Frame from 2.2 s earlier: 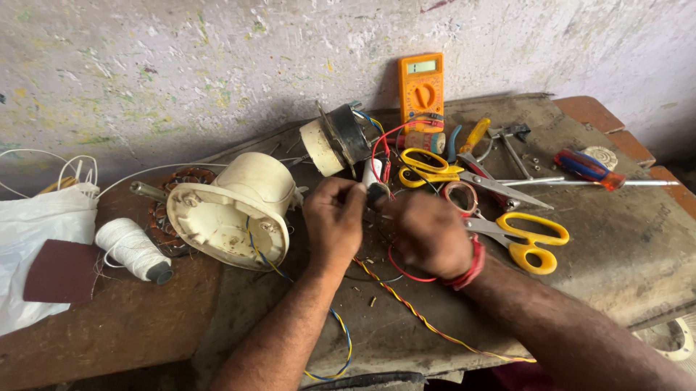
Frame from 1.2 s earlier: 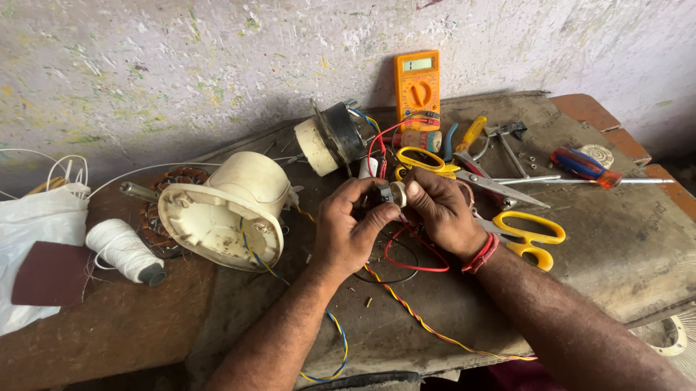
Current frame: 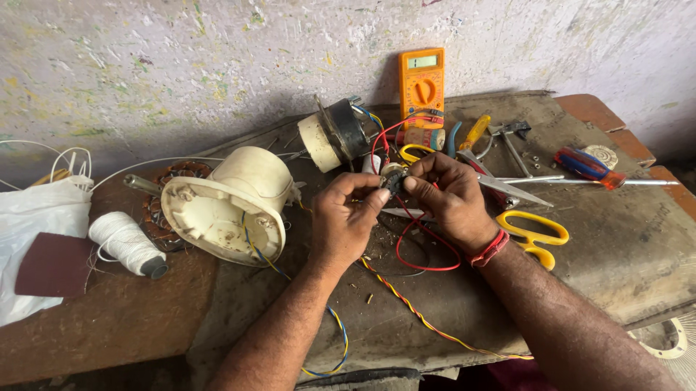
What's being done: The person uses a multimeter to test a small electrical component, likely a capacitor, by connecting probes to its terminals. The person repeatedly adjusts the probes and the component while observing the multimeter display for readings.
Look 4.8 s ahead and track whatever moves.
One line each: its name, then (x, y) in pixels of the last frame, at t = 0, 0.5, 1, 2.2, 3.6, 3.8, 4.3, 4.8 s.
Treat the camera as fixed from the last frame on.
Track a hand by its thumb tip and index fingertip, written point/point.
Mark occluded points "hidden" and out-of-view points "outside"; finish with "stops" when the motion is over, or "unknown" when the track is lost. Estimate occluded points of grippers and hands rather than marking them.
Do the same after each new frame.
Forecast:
small black rotary switch with cream knob: (394, 179) (386, 185) (380, 183) (388, 190) (393, 179) (388, 179) (396, 185) (395, 189)
black multimeter probe with lead: (357, 202) (362, 223) (357, 214) (363, 220) (367, 233) (364, 235) (364, 205) (363, 208)
left hand: (384, 191)/(378, 183) (375, 186)/(371, 192) (364, 182)/(362, 187) (373, 189)/(370, 194) (387, 195)/(386, 201) (381, 193)/(381, 199) (388, 198)/(384, 203) (386, 202)/(382, 205)
right hand: (408, 183)/(410, 181) (418, 179)/(413, 177) (410, 185)/(400, 180) (407, 195)/(409, 199) (410, 186)/(412, 192) (407, 190)/(410, 192) (417, 181)/(415, 174) (415, 186)/(413, 184)

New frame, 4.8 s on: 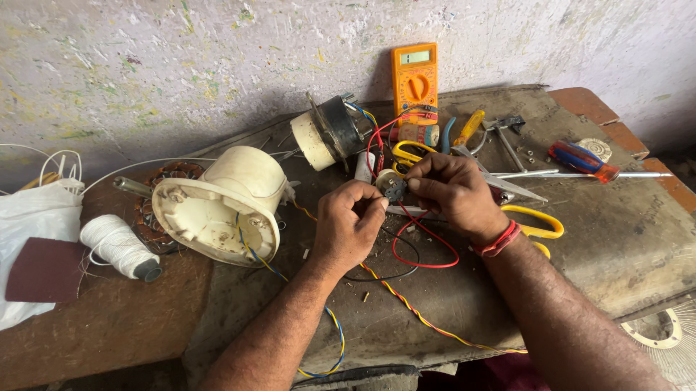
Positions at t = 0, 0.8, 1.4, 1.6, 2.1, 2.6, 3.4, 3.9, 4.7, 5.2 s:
small black rotary switch with cream knob: (391, 187) (394, 188) (400, 186) (396, 198) (385, 183) (387, 191) (362, 188) (373, 189) (392, 176) (388, 180)
red multimeter probe with lead: (409, 213) (412, 212) (413, 212) (419, 218) (411, 217) (411, 209) (421, 172) (405, 211) (407, 206) (409, 203)
black multimeter probe with lead: (360, 206) (360, 207) (403, 231) (403, 231) (351, 201) (365, 244) (354, 209) (379, 255) (371, 197) (365, 217)
left hand: (383, 200)/(379, 204) (383, 201)/(379, 205) (397, 206)/(377, 162) (405, 214)/(398, 172) (394, 196)/(379, 175) (380, 194)/(383, 188) (382, 192)/(356, 180) (388, 195)/(362, 179) (358, 191)/(370, 170) (374, 191)/(376, 181)
right hand: (412, 184)/(410, 182) (413, 185)/(413, 185) (425, 175)/(423, 180) (415, 185)/(416, 190) (402, 199)/(391, 175) (389, 214)/(400, 178) (423, 174)/(415, 173) (401, 194)/(394, 189) (410, 180)/(417, 179) (408, 184)/(415, 183)

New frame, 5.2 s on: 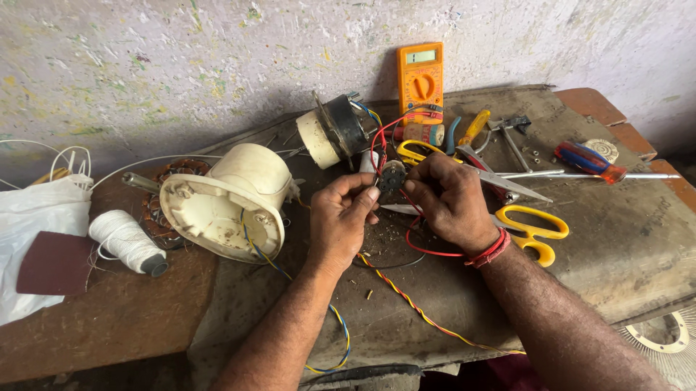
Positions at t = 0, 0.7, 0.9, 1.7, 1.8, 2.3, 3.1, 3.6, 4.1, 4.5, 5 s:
red multimeter probe with lead: (411, 203) (409, 220) (407, 217) (399, 192) (399, 191) (400, 193) (414, 219) (407, 208) (407, 212) (407, 208) (397, 196)
black multimeter probe with lead: (367, 216) (360, 220) (363, 225) (368, 230) (369, 230) (372, 232) (373, 236) (377, 254) (376, 258) (376, 256) (369, 229)
left hand: (376, 190)/(378, 181) (369, 192)/(368, 186) (371, 192)/(369, 187) (369, 185)/(364, 188) (370, 186)/(365, 186) (374, 189)/(368, 190) (379, 193)/(373, 192) (380, 191)/(371, 190) (383, 193)/(374, 193) (379, 192)/(370, 193) (369, 185)/(363, 187)
right hand: (410, 184)/(417, 182) (404, 196)/(410, 190) (404, 195)/(412, 192) (405, 195)/(405, 188) (404, 194)/(405, 189) (400, 194)/(401, 193) (405, 198)/(410, 196) (404, 192)/(404, 187) (401, 190)/(403, 186) (401, 190)/(403, 186) (391, 207)/(402, 199)

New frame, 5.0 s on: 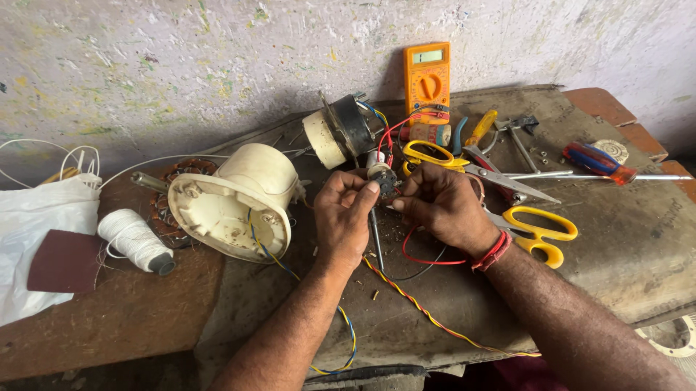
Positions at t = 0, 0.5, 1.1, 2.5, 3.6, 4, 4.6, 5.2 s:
small black rotary switch with cream knob: (383, 180) (386, 182) (397, 188) (396, 194) (414, 184) (419, 179) (416, 185) (414, 186)
red multimeter probe with lead: (402, 197) (404, 197) (428, 216) (410, 233) (419, 217) stops
black multimeter probe with lead: (374, 229) (377, 231) (372, 228) (372, 209) (386, 209) (384, 216) (385, 208) (385, 208)
left hand: (374, 185)/(368, 187) (379, 188)/(373, 189) (376, 188)/(377, 188) (411, 209)/(392, 182) (396, 204)/(392, 193) (399, 204)/(391, 197) (394, 198)/(393, 182) (396, 200)/(397, 185)
right hand: (396, 207)/(408, 199) (395, 206)/(408, 200) (428, 180)/(425, 162) (408, 187)/(402, 195) (429, 160)/(413, 177) (431, 161)/(413, 175) (431, 167)/(414, 169) (428, 171)/(411, 173)

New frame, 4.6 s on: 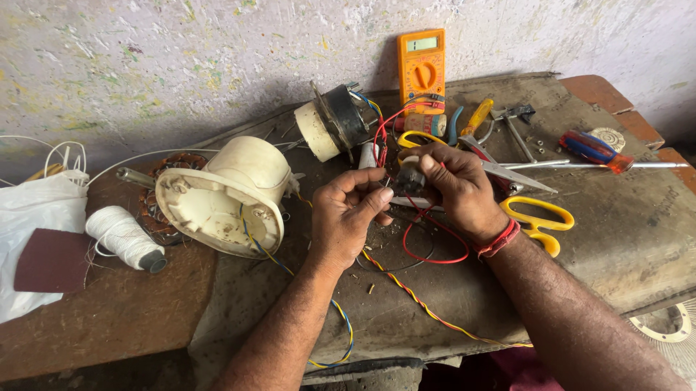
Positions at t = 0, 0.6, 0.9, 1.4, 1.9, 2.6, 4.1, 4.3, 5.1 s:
small black rotary switch with cream knob: (409, 177) (407, 178) (403, 182) (377, 175) (379, 175) (377, 174) (393, 180) (393, 181) (381, 176)
red multimeter probe with lead: (416, 209) (417, 209) (416, 210) (409, 203) (406, 198) (406, 220) (413, 215) (413, 215) (415, 207)
black multimeter probe with lead: (377, 201) (378, 201) (377, 197) (359, 216) (360, 217) (359, 218) (355, 199) stops
left hand: (387, 190)/(385, 175) (389, 192)/(390, 177) (387, 192)/(389, 181) (365, 179)/(363, 182) (366, 180)/(364, 183) (366, 179)/(363, 182) (382, 187)/(378, 191) (382, 187)/(377, 191) (376, 184)/(368, 188)
right hand: (424, 158)/(407, 161) (421, 163)/(404, 165) (415, 167)/(400, 173) (416, 172)/(413, 180) (414, 171)/(405, 164) (398, 188)/(402, 186) (405, 203)/(418, 199) (405, 203)/(417, 198) (399, 186)/(402, 177)

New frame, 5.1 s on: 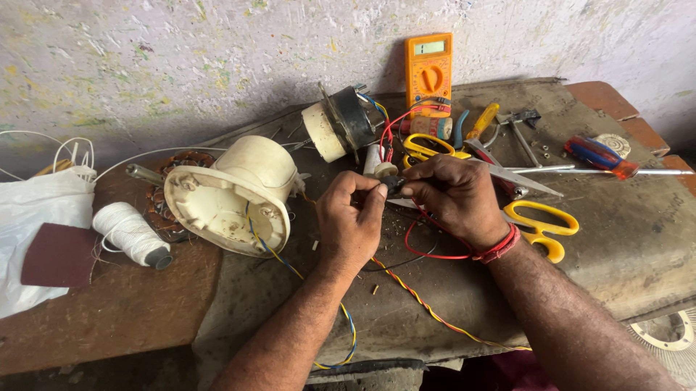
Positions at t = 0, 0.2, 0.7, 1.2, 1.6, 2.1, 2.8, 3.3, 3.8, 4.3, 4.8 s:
small black rotary switch with cream knob: (387, 178) (387, 179) (388, 179) (379, 178) (381, 178) (381, 177) (402, 182) (404, 188) (401, 191) (398, 182) (381, 178)
red multimeter probe with lead: (421, 210) (420, 213) (419, 217) (428, 203) (420, 204) (420, 203) (429, 215) (428, 223) (423, 219) (421, 213) (412, 200)
black multimeter probe with lead: (360, 199) (359, 200) (362, 200) (366, 221) (368, 223) (369, 222) (379, 226) (377, 228) (374, 227) (370, 223) (368, 224)
left hand: (382, 186)/(375, 190) (383, 187)/(376, 192) (383, 188)/(376, 193) (366, 179)/(362, 184) (372, 181)/(367, 187) (373, 181)/(367, 187) (381, 187)/(380, 190) (384, 191)/(386, 197) (384, 191)/(385, 194) (380, 187)/(380, 192) (372, 182)/(368, 187)
right hand: (406, 189)/(408, 179) (403, 192)/(407, 185) (403, 194)/(407, 186) (396, 202)/(413, 192) (390, 204)/(416, 196) (390, 205)/(421, 196) (437, 160)/(429, 162) (427, 177)/(407, 178) (418, 184)/(406, 190) (448, 154)/(421, 174) (427, 169)/(418, 166)

